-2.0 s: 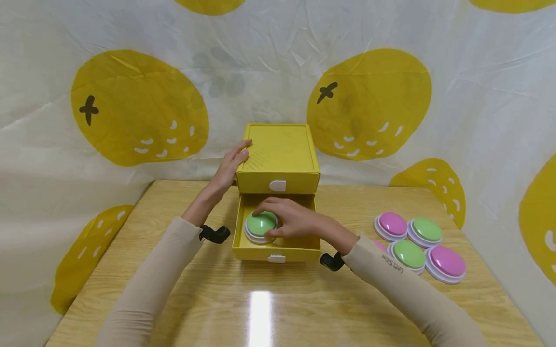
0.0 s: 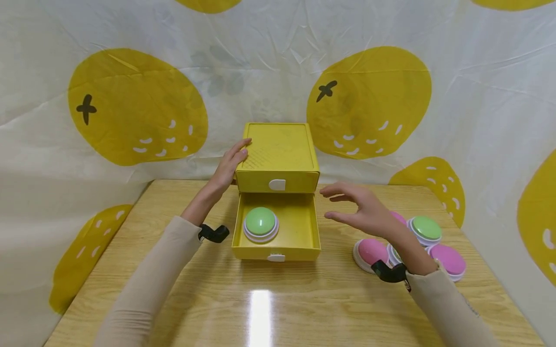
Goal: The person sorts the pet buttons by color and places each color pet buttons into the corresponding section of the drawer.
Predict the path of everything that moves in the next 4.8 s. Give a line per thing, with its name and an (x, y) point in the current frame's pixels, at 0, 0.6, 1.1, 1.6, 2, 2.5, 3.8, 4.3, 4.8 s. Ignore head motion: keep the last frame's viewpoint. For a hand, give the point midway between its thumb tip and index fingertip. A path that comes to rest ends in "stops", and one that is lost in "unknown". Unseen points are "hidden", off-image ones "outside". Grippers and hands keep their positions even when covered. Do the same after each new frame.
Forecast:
green pet button: (396, 254) (396, 254) (396, 254) (396, 254) (396, 254) (406, 256) (408, 249) (382, 229) (354, 217)
right hand: (329, 206) (375, 218) (401, 234) (414, 247) (412, 251) (408, 257) (410, 250) (386, 232) (360, 220)

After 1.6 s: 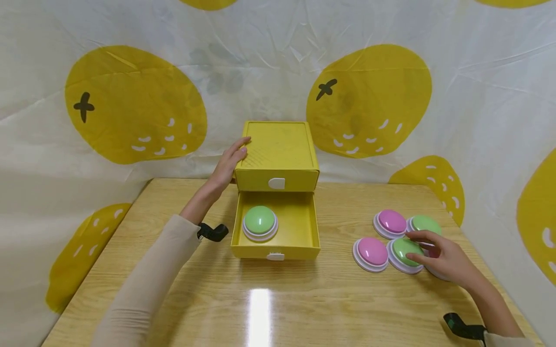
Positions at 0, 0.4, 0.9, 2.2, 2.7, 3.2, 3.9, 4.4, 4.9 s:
green pet button: (406, 254) (406, 254) (407, 255) (409, 248) (384, 227) (355, 216) (338, 207) (319, 205) (304, 207)
right hand: (414, 246) (412, 250) (408, 256) (410, 249) (386, 231) (360, 219) (339, 211) (320, 208) (305, 211)

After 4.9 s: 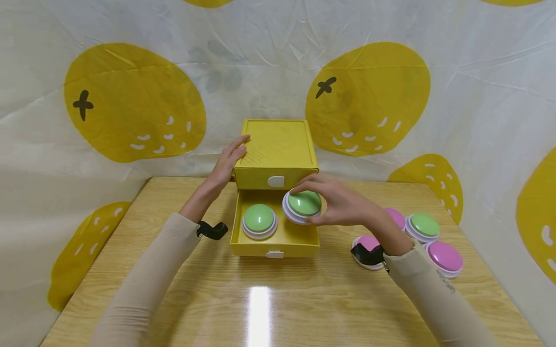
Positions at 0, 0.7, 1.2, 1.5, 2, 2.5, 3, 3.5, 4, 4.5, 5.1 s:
green pet button: (302, 204) (294, 208) (293, 213) (293, 214) (294, 213) (293, 213) (292, 212) (291, 209) (290, 208) stops
right hand: (304, 209) (296, 213) (295, 216) (295, 218) (296, 217) (294, 216) (294, 214) stops

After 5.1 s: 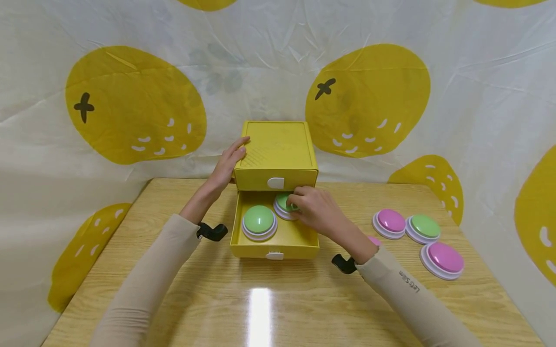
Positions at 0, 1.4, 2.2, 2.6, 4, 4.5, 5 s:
green pet button: (423, 228) (423, 228) (423, 228) (423, 228) (423, 228) (425, 225) (426, 217)
right hand: (296, 212) (370, 201) (426, 210) (437, 215) (425, 227) (430, 224) (429, 217)

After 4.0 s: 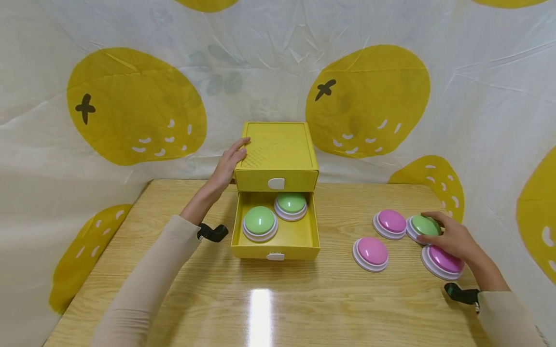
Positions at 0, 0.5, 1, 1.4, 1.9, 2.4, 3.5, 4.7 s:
green pet button: (424, 228) (427, 225) (427, 217) (414, 211) (395, 206) (377, 202) (343, 201) (296, 216)
right hand: (426, 227) (431, 224) (429, 217) (416, 212) (397, 208) (380, 204) (344, 205) (296, 220)

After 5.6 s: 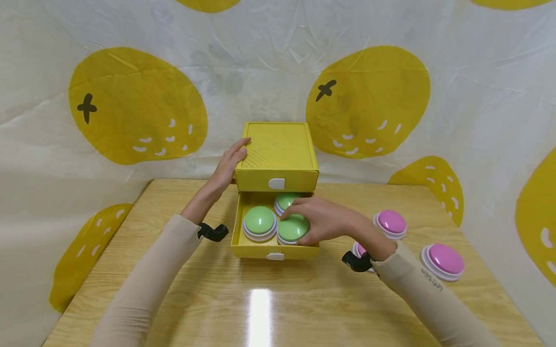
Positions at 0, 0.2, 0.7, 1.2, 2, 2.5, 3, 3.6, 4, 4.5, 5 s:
yellow drawer with white tab: (275, 230) (275, 230) (275, 230) (275, 230) (275, 230) (275, 230) (275, 230) (275, 229) (275, 225) (274, 218) (275, 211)
right hand: (294, 233) (295, 235) (298, 237) (299, 237) (297, 230) (291, 264) (282, 264) (283, 258) (284, 250) (281, 237) (282, 225)

